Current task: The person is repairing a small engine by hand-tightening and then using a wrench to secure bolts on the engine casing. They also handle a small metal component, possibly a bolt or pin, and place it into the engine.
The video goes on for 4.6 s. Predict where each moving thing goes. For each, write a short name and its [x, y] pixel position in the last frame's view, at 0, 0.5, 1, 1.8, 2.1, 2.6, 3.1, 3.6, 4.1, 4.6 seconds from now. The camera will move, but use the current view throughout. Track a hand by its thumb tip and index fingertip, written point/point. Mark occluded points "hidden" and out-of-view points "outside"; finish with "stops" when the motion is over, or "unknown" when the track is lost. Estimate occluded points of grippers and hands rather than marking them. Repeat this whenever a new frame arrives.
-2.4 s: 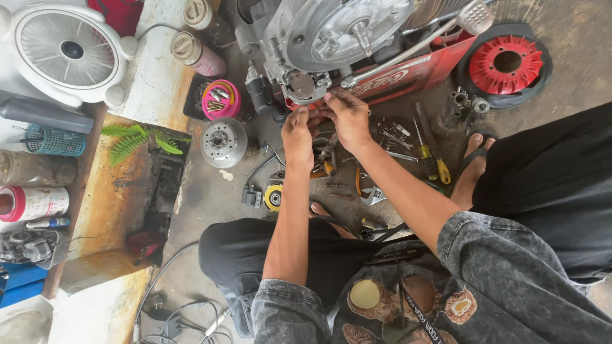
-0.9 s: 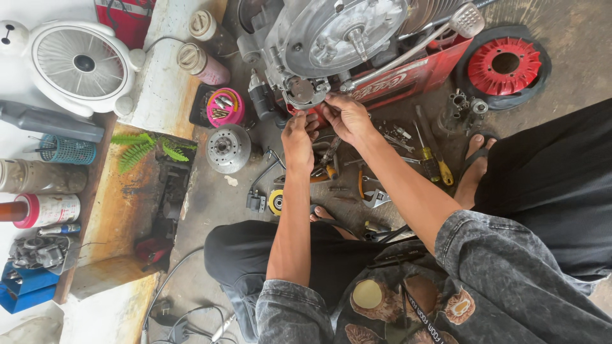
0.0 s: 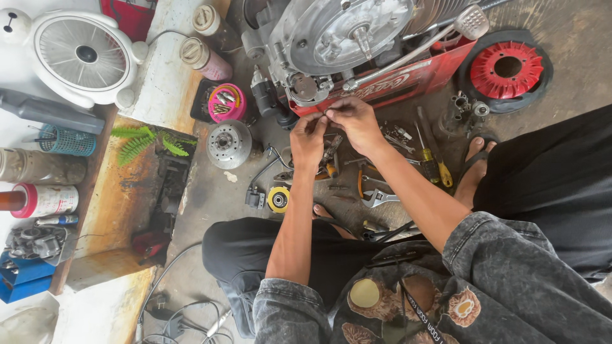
left hand: [326, 117]/[323, 113] [296, 114]/[297, 111] [290, 112]/[291, 108] [290, 109]/[290, 106] [294, 110]/[294, 109] [293, 105]/[298, 107] [287, 107]/[297, 109] [294, 109]/[301, 111] [294, 98]/[298, 106] [294, 98]/[296, 106]
right hand: [326, 112]/[330, 105] [323, 114]/[324, 109] [329, 108]/[331, 102] [329, 109]/[332, 99] [332, 107]/[332, 99] [380, 124]/[378, 125] [389, 137]/[388, 134] [386, 150]/[387, 145] [333, 109]/[336, 107] [326, 103]/[331, 100]

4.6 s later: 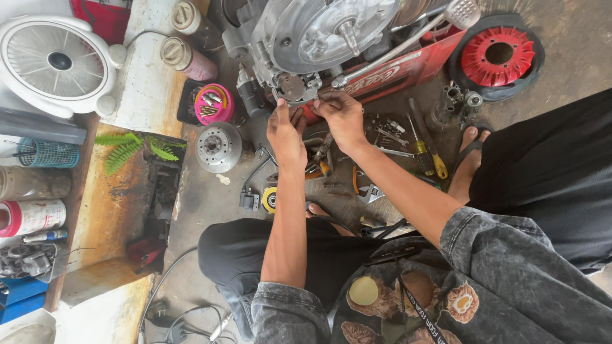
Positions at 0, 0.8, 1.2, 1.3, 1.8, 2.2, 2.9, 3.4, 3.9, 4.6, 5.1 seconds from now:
left hand: [281, 98]/[284, 105] [281, 97]/[286, 103] [280, 95]/[285, 102] [281, 97]/[286, 104] [281, 97]/[286, 104] [278, 104]/[282, 106] [285, 111]/[283, 108] [286, 111]/[284, 107] [286, 113]/[282, 108] stops
right hand: [315, 101]/[320, 97] [308, 101]/[311, 99] [315, 100]/[308, 109] [312, 101]/[309, 107] [320, 100]/[314, 108] [313, 102]/[311, 104] [313, 101]/[309, 109] [318, 98]/[309, 108] [318, 98]/[309, 111] [369, 127]/[369, 126] [406, 135]/[405, 131]

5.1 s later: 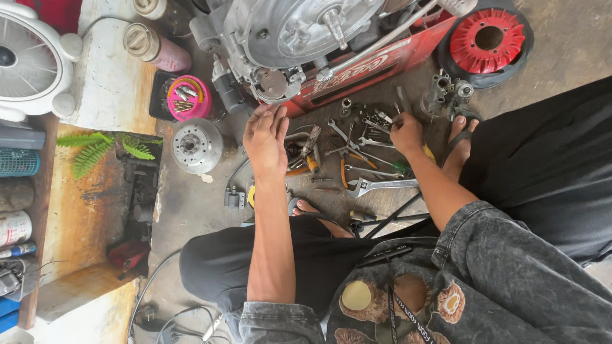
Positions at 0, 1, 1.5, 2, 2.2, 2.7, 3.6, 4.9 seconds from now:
right hand: [395, 126]/[394, 121] [392, 106]/[389, 102] [393, 113]/[387, 108] [401, 120]/[398, 116] [392, 125]/[389, 120] [366, 146]/[365, 139] [392, 129]/[392, 124] [390, 129]/[387, 127]

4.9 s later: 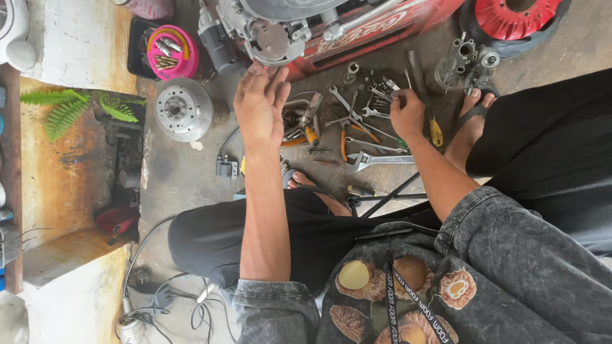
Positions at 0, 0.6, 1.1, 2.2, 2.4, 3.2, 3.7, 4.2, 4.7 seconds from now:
left hand: [263, 71]/[261, 66] [266, 72]/[262, 64] [266, 73]/[262, 66] [269, 71]/[265, 65] [270, 71]/[265, 65] [270, 70]/[272, 64] [277, 70]/[273, 64] stops
right hand: [397, 99]/[394, 96] [399, 98]/[397, 93] [399, 99]/[397, 94] [401, 98]/[398, 94] [403, 98]/[400, 93] [406, 99]/[404, 95] [406, 95]/[404, 90] [404, 96]/[406, 87] [401, 92]/[401, 82]

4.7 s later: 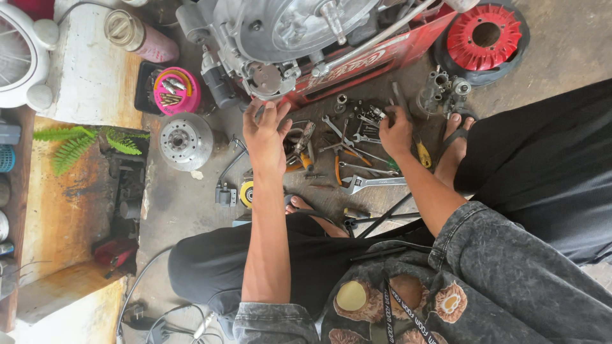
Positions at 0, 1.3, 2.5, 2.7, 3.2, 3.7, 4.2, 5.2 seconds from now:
left hand: [270, 102]/[258, 101] [259, 115]/[251, 105] [221, 120]/[219, 107] [218, 121]/[217, 107] [264, 99]/[270, 110] [265, 98]/[261, 83] [262, 95]/[251, 81] [263, 96]/[252, 82]
right hand: [387, 119]/[386, 110] [390, 120]/[389, 116] [349, 141]/[347, 137] [344, 149]/[341, 144] [385, 121]/[382, 118] [378, 104]/[375, 100] [375, 97]/[370, 93] [386, 100]/[379, 97]

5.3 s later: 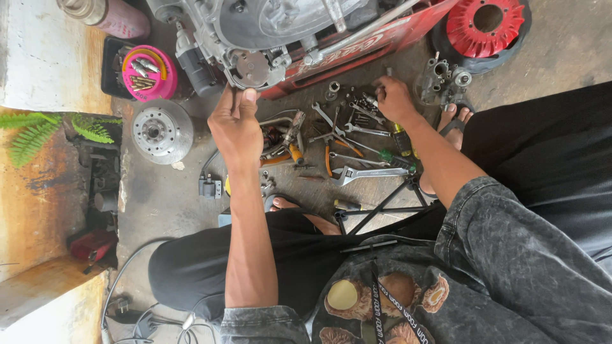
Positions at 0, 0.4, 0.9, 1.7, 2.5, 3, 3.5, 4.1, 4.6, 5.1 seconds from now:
left hand: [249, 88]/[235, 71] [252, 91]/[237, 74] [250, 89]/[238, 72] [251, 93]/[225, 87] [249, 92]/[231, 89] [251, 92]/[235, 94] [252, 91]/[241, 93] [252, 90]/[239, 91] [249, 87]/[237, 86] [249, 87]/[237, 86]

